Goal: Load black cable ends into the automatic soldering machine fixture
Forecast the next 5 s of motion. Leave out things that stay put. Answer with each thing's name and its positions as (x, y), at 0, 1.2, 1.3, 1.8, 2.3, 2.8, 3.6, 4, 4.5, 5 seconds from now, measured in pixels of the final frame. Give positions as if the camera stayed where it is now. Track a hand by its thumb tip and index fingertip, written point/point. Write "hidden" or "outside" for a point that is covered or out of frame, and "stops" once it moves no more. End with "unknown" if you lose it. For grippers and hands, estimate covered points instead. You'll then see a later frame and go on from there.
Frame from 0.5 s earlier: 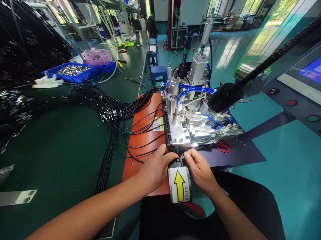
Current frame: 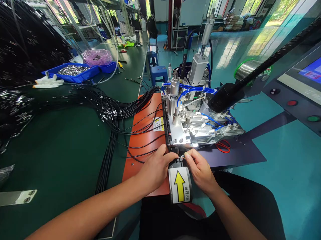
right hand: (187, 154)/(187, 162) (186, 154)/(186, 162) (186, 154)/(186, 162) (187, 154)/(186, 162) (186, 156)/(186, 162) (187, 156)/(186, 162) (187, 156)/(186, 161) (187, 156)/(185, 161) (187, 157)/(186, 163) (188, 164)/(185, 165)

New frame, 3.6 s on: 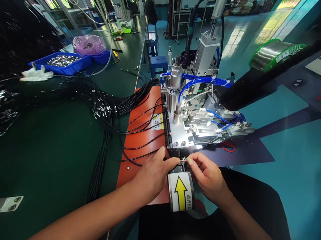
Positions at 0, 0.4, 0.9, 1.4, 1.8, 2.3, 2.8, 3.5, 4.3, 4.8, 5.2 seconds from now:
left hand: (170, 166)/(179, 164) (170, 166)/(180, 163) (170, 166)/(179, 163) (168, 167)/(179, 164) (171, 168)/(180, 165) (172, 169)/(183, 166) (174, 169)/(183, 165) (172, 169)/(181, 166) (170, 168)/(173, 168) (165, 175)/(171, 174) (116, 142)/(122, 140)
right hand: (189, 160)/(187, 165) (190, 160)/(187, 164) (189, 160)/(188, 167) (190, 169)/(187, 169) (190, 168)/(185, 166) (190, 164)/(188, 167) (190, 161)/(184, 159) (189, 160)/(188, 163) (188, 158)/(189, 165) (196, 182)/(193, 186) (176, 218)/(170, 223)

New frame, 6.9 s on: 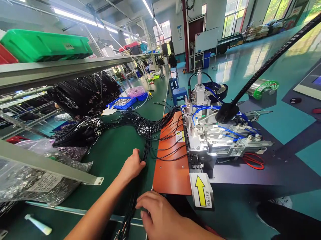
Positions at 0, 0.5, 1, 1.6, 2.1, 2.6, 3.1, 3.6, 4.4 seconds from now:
black cable: (144, 160) (145, 160) (151, 164) (166, 149) (171, 153) stops
left hand: (143, 162)/(141, 153) (145, 165)/(144, 164) (149, 155)/(151, 152) (198, 170)/(202, 172) (203, 170)/(203, 174) (204, 169)/(201, 175) (204, 169)/(201, 175) stops
right hand: (145, 217)/(136, 209) (143, 212)/(138, 204) (152, 198)/(145, 176) (205, 172)/(202, 171) (221, 178)/(221, 170) (219, 176)/(215, 166) (220, 179)/(213, 167) (214, 169)/(212, 171) (214, 172)/(210, 167)

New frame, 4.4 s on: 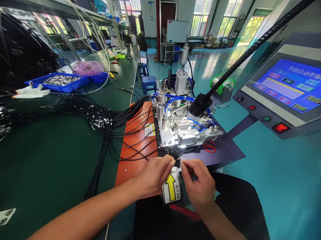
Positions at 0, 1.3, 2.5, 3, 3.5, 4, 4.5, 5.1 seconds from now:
left hand: (174, 164)/(170, 170) (174, 167)/(171, 174) (170, 164)/(174, 164) (163, 165)/(168, 165) (161, 163)/(167, 165) stops
right hand: (184, 166)/(180, 162) (181, 155)/(180, 161) (184, 155)/(186, 164) (178, 156)/(180, 164) (176, 155)/(177, 162) stops

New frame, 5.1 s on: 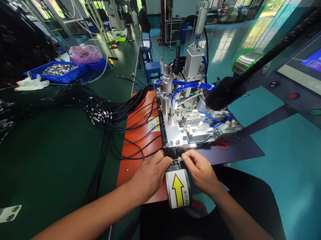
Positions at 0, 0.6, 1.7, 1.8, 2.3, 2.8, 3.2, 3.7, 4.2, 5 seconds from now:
right hand: (183, 154)/(185, 164) (183, 155)/(183, 164) (184, 160)/(184, 167) (184, 160)/(185, 167) (184, 157)/(179, 157) (181, 156)/(179, 160) (182, 157)/(181, 161) (184, 157)/(183, 161) stops

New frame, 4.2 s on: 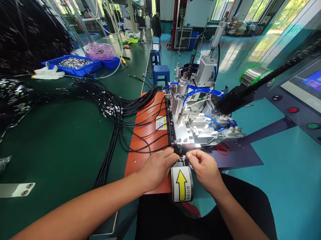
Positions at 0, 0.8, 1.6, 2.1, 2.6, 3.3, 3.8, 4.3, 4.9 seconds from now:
black cable: (144, 141) (145, 141) (145, 140) (145, 141) (149, 149) stops
black cable: hidden hidden hidden hidden hidden (113, 152) (133, 168) (134, 150) (149, 149)
left hand: (173, 161)/(176, 164) (173, 162)/(176, 163) (170, 160)/(172, 162) (163, 170)/(174, 162) (122, 141)/(119, 145) (111, 157)/(109, 160) (141, 177)/(145, 166) (175, 177)/(179, 173) (186, 168)/(184, 171)
right hand: (188, 154)/(186, 160) (190, 156)/(188, 161) (190, 156)/(190, 162) (187, 190)/(186, 198) (174, 200)/(173, 206) (158, 222)/(153, 224) (148, 226)/(128, 197) (187, 196)/(182, 178) (203, 175)/(202, 161)

